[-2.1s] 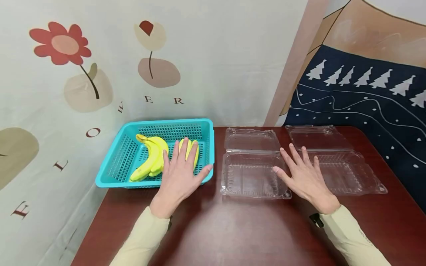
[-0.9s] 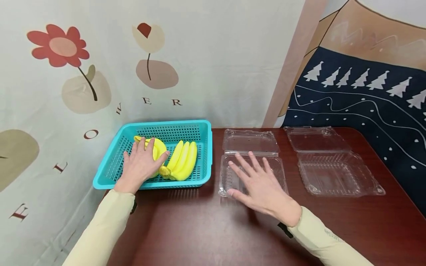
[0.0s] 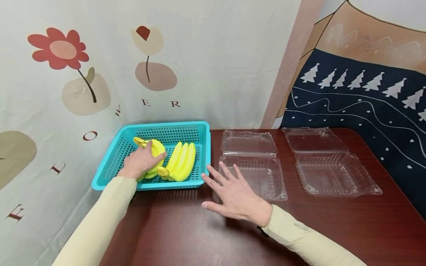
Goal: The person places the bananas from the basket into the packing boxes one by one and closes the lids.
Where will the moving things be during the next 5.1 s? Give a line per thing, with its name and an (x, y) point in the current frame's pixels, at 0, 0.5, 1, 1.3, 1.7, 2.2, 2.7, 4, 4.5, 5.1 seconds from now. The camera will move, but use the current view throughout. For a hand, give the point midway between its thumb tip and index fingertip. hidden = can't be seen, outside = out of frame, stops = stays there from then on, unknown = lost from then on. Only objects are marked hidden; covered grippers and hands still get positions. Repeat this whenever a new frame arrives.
yellow banana bunch: (154, 157) (154, 156) (155, 159) (156, 158) (157, 159) (153, 156) (148, 153) (166, 154) (190, 154) (226, 158)
left hand: (151, 148) (155, 154) (157, 159) (155, 156) (156, 158) (153, 155) (147, 151) (166, 152) (188, 155) (221, 161)

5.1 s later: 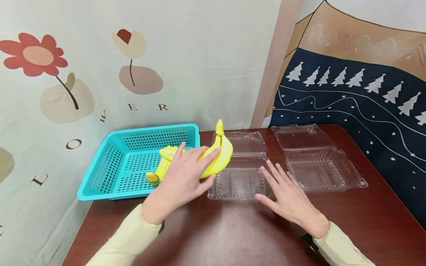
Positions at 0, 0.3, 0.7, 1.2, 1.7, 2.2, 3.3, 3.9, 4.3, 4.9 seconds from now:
yellow banana bunch: (210, 161) (226, 165) (241, 173) (247, 177) (248, 179) (249, 179) (250, 180) stops
left hand: (210, 163) (225, 169) (241, 178) (247, 182) (248, 182) (250, 182) (251, 182) (251, 183) (252, 184) (250, 186)

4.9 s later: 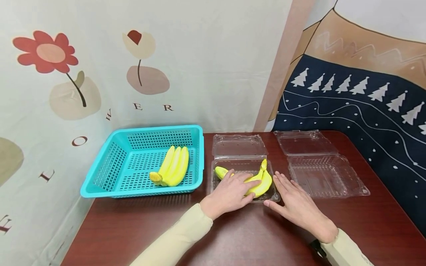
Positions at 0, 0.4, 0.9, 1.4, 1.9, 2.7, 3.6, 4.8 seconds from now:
left hand: (252, 189) (251, 189) (247, 182) (230, 166) (223, 159) (214, 154) (214, 151) (212, 149)
right hand: (264, 190) (265, 190) (264, 189) (258, 175) (254, 161) (255, 152) (256, 148) (264, 143)

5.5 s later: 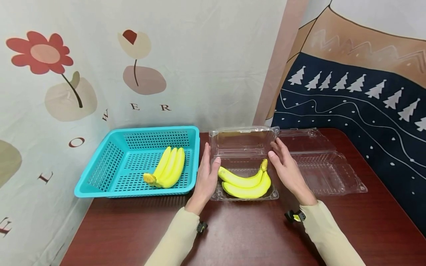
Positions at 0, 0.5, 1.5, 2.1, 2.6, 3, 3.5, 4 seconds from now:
clear plastic clamshell box: (244, 168) (244, 172) (245, 176) (244, 177) stops
left hand: (207, 150) (205, 153) (204, 164) (206, 172) (207, 176) (208, 180) (207, 181) (207, 183)
right hand: (268, 146) (270, 151) (273, 163) (271, 171) (271, 175) (269, 178) (269, 181) (268, 181)

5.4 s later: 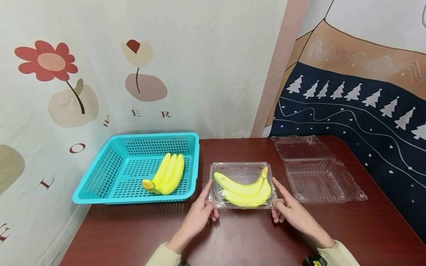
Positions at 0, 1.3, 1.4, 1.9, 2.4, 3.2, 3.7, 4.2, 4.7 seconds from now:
yellow banana bunch: (245, 193) (245, 193) (245, 193) (245, 193) (245, 193) (244, 192) (244, 184) (242, 175) (240, 167)
clear plastic clamshell box: (242, 186) (242, 187) (243, 186) (242, 186) (241, 186) (241, 185) (241, 178) (240, 169) (238, 161)
left hand: (207, 191) (207, 192) (207, 192) (206, 192) (206, 191) (210, 194) (211, 187) (212, 176) unknown
right hand: (268, 191) (267, 191) (267, 192) (266, 191) (266, 190) (264, 191) (263, 182) (261, 170) (257, 162)

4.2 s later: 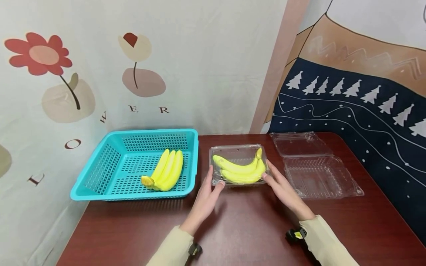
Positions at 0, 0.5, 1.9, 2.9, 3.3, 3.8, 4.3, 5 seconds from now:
yellow banana bunch: (241, 171) (240, 164) stops
clear plastic clamshell box: (239, 166) (238, 158) stops
right hand: (260, 167) (256, 159) (259, 165) (245, 175) (223, 182) (197, 194) (186, 200) (186, 201)

